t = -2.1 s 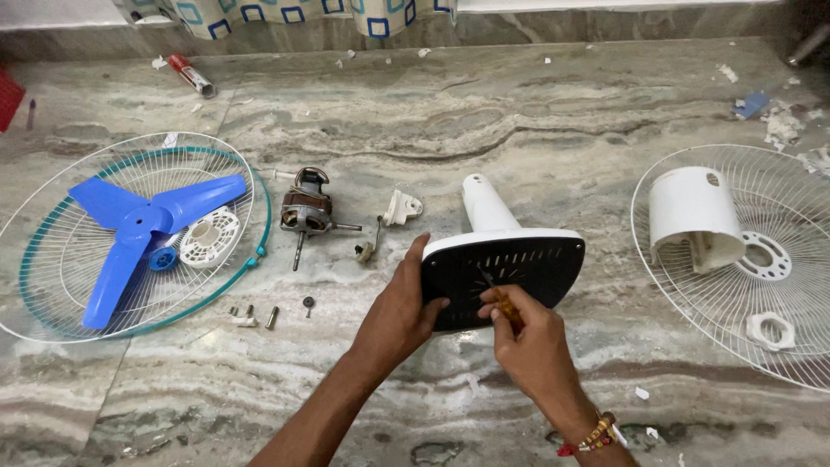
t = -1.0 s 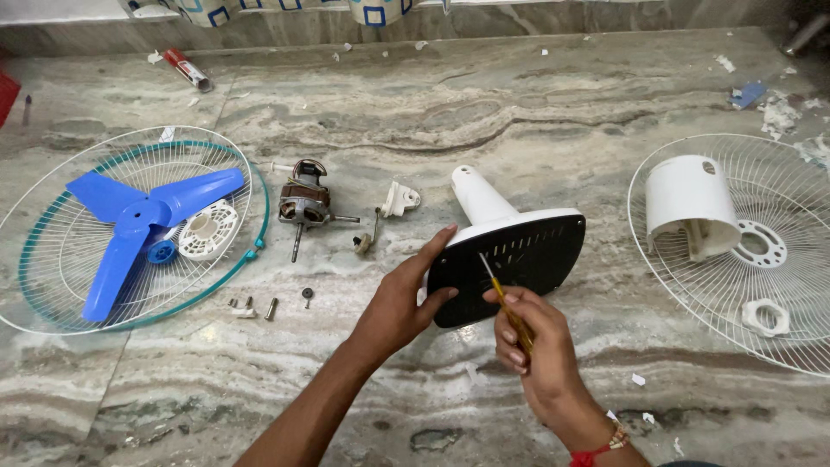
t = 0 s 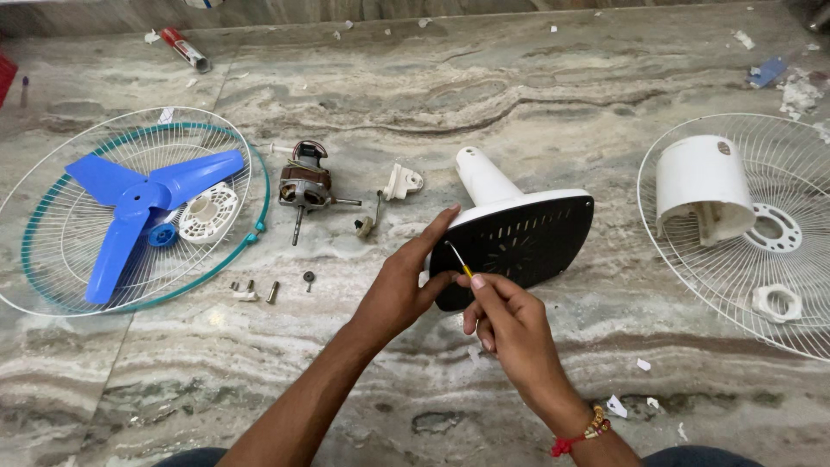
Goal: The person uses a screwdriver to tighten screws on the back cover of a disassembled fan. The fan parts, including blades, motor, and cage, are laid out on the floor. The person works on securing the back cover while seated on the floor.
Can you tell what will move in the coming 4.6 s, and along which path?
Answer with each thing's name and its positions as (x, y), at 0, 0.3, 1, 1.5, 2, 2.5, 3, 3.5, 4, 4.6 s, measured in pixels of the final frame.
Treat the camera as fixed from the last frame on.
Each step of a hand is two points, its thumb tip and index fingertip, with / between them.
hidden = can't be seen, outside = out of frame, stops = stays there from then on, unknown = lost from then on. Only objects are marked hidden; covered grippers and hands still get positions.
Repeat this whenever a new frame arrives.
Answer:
right hand: (479, 280)/(456, 285) (477, 282)/(456, 288) (476, 279)/(454, 286) (468, 280)/(456, 271) (468, 287)/(472, 272) (477, 278)/(455, 286) (473, 279)/(454, 280) (460, 281)/(469, 261) (475, 284)/(480, 274) (464, 280)/(455, 281)

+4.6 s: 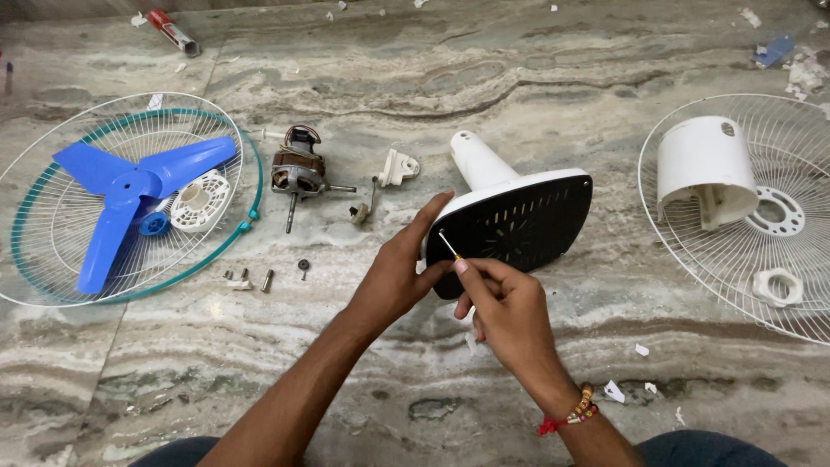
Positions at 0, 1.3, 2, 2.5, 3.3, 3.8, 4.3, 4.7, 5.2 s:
right hand: (460, 268)/(451, 269) (467, 273)/(471, 249) (471, 261)/(451, 277) (471, 259)/(447, 278) (464, 280)/(472, 259) (468, 268)/(459, 276) (466, 265)/(454, 272) (461, 264)/(455, 268) (467, 269)/(474, 259)

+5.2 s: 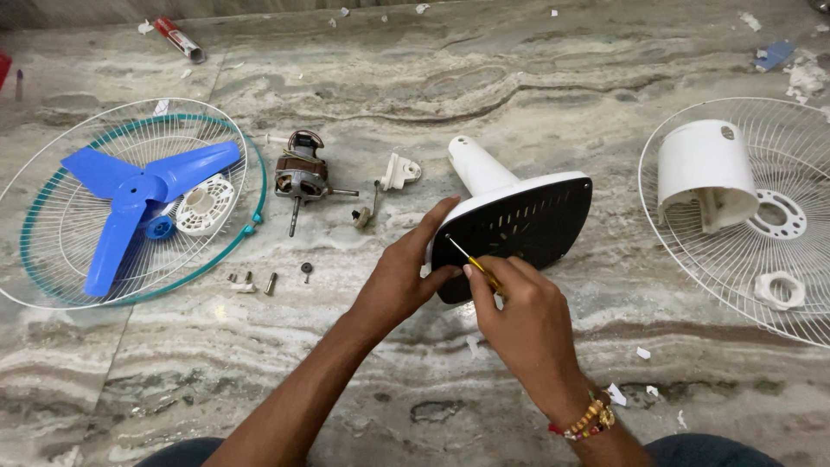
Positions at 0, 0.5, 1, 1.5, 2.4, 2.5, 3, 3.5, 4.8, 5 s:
right hand: (470, 272)/(478, 262) (472, 269)/(472, 266) (470, 271)/(472, 259) (472, 274)/(477, 264) (473, 263)/(456, 286) (471, 265)/(456, 286) (474, 274)/(481, 261) (473, 270)/(474, 272) (476, 270)/(483, 278) (475, 265)/(470, 282)

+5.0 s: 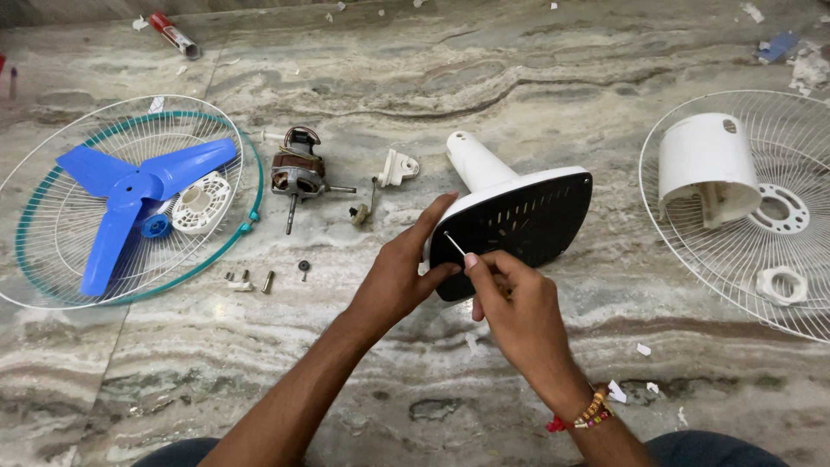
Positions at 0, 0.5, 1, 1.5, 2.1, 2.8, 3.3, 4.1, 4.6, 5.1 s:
right hand: (470, 260)/(466, 277) (466, 261)/(479, 256) (474, 262)/(483, 263) (467, 262)/(475, 261) (472, 264)/(482, 253) (467, 259)/(472, 257) (465, 261)/(471, 261) (469, 265)/(478, 265) (466, 263)/(473, 263) (468, 268)/(473, 249)

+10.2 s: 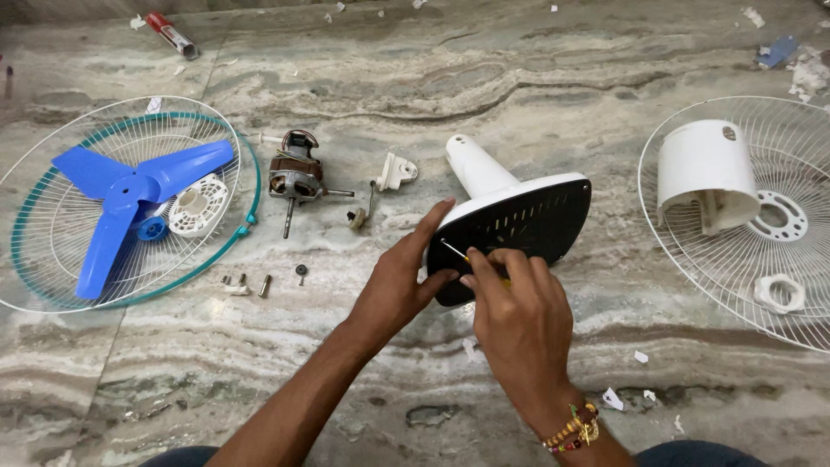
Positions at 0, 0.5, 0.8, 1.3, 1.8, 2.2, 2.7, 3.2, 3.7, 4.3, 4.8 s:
right hand: (465, 280)/(472, 252) (474, 275)/(476, 254) (478, 273)/(480, 268) (467, 279)/(470, 273) (464, 278)/(468, 269) (476, 272)/(480, 253) (479, 267)/(479, 261) (469, 271)/(469, 266) (469, 271)/(475, 259) (476, 270)/(478, 266) (466, 268)/(468, 264)

